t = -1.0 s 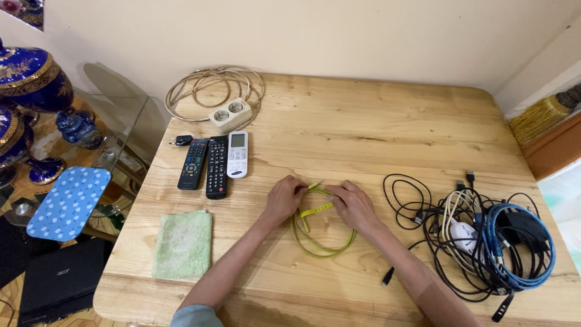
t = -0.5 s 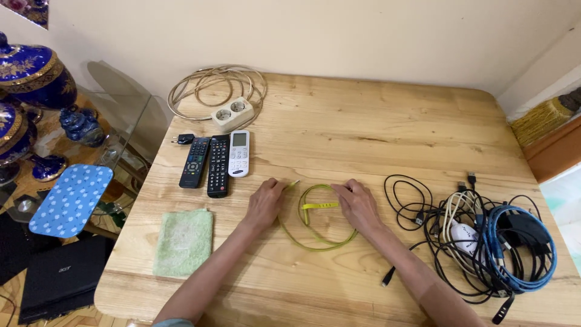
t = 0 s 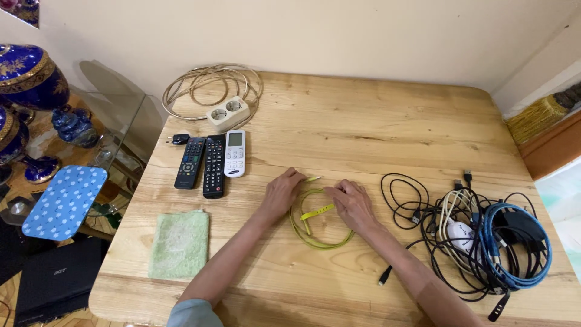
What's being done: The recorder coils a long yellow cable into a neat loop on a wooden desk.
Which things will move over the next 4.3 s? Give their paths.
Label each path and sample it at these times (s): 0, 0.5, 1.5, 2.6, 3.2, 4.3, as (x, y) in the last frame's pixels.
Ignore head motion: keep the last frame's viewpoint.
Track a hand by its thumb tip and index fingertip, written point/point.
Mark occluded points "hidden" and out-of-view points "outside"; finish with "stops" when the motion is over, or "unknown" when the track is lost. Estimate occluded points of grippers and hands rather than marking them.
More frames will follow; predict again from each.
yellow cable: (321, 216) (323, 218) (311, 187) (316, 188) (318, 188) (321, 189)
left hand: (301, 185)/(305, 178) (305, 188)/(308, 184) (283, 188)/(273, 170) (312, 218)/(314, 215) (322, 224)/(322, 210) (285, 195)/(298, 187)
right hand: (334, 198)/(326, 190) (333, 197)/(326, 187) (349, 194)/(348, 185) (334, 177)/(333, 168) (341, 185)/(345, 176) (301, 219)/(303, 197)

